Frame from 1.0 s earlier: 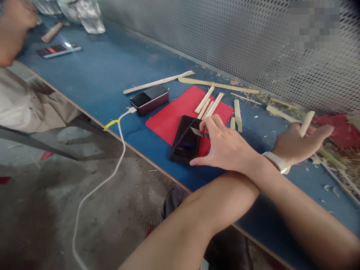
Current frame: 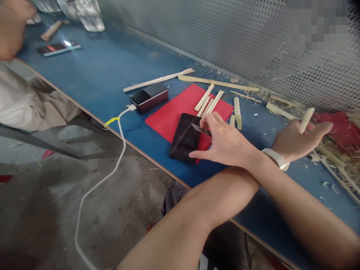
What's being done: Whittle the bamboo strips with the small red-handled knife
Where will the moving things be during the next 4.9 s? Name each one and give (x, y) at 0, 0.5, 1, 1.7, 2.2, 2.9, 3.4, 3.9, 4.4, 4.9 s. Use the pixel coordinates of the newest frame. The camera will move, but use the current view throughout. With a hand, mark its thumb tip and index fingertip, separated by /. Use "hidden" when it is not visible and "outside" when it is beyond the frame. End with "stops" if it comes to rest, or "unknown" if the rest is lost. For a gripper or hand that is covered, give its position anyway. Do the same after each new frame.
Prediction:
small red-handled knife: (202, 130) (210, 113) outside outside outside outside outside outside outside outside
short flat bamboo strip: (304, 124) (307, 123) (329, 143) outside outside (345, 141) outside outside outside (353, 143)
left hand: (348, 124)/(310, 133) (338, 127)/(314, 132) (357, 135)/outside unknown
right hand: (188, 151)/(199, 129) (206, 130)/(199, 112) outside outside (346, 159)/outside outside outside outside outside/(359, 145) (342, 148)/(332, 153)

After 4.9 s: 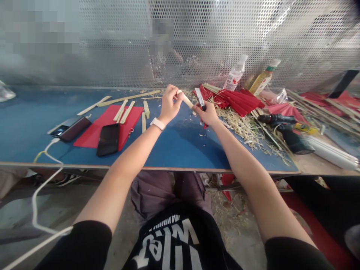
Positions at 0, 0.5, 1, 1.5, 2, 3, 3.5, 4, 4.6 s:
small red-handled knife: (201, 101) (206, 98) (207, 98) (197, 103) (192, 106) (195, 105) stops
short flat bamboo strip: (187, 101) (191, 107) (197, 99) (196, 87) (199, 88) (205, 88) (203, 89) (203, 91) (202, 91)
left hand: (186, 90)/(181, 96) (195, 107)/(191, 111) (191, 105)/(189, 108) (190, 103)/(191, 105) (194, 103)/(192, 105) (195, 104)/(197, 103) (195, 107)/(195, 104) (194, 107)/(190, 107) (194, 105)/(189, 106)
right hand: (190, 105)/(195, 109) (200, 102)/(204, 104) (200, 102)/(204, 103) (193, 106)/(198, 111) (190, 107)/(194, 116) (191, 102)/(196, 115) (190, 101)/(196, 115) (190, 102)/(196, 115) (192, 99)/(195, 113)

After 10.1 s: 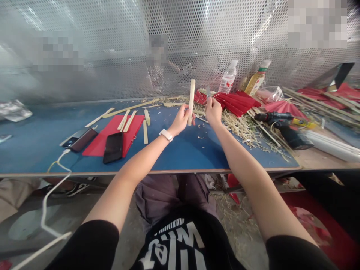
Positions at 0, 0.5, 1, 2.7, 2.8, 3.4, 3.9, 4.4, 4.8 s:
small red-handled knife: hidden (221, 96) (224, 101) (191, 108) (190, 108) (189, 108) (189, 105) (193, 102) (190, 107)

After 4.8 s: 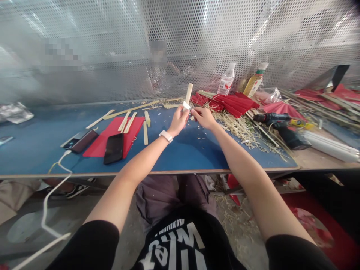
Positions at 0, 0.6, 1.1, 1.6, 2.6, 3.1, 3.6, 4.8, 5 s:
left hand: (190, 106)/(187, 112) (195, 113)/(188, 115) (195, 113)/(186, 115) (194, 110)/(185, 117) (195, 109)/(186, 114) (196, 112)/(189, 116) (196, 111)/(188, 118) (192, 107)/(191, 112) (192, 109)/(191, 112)

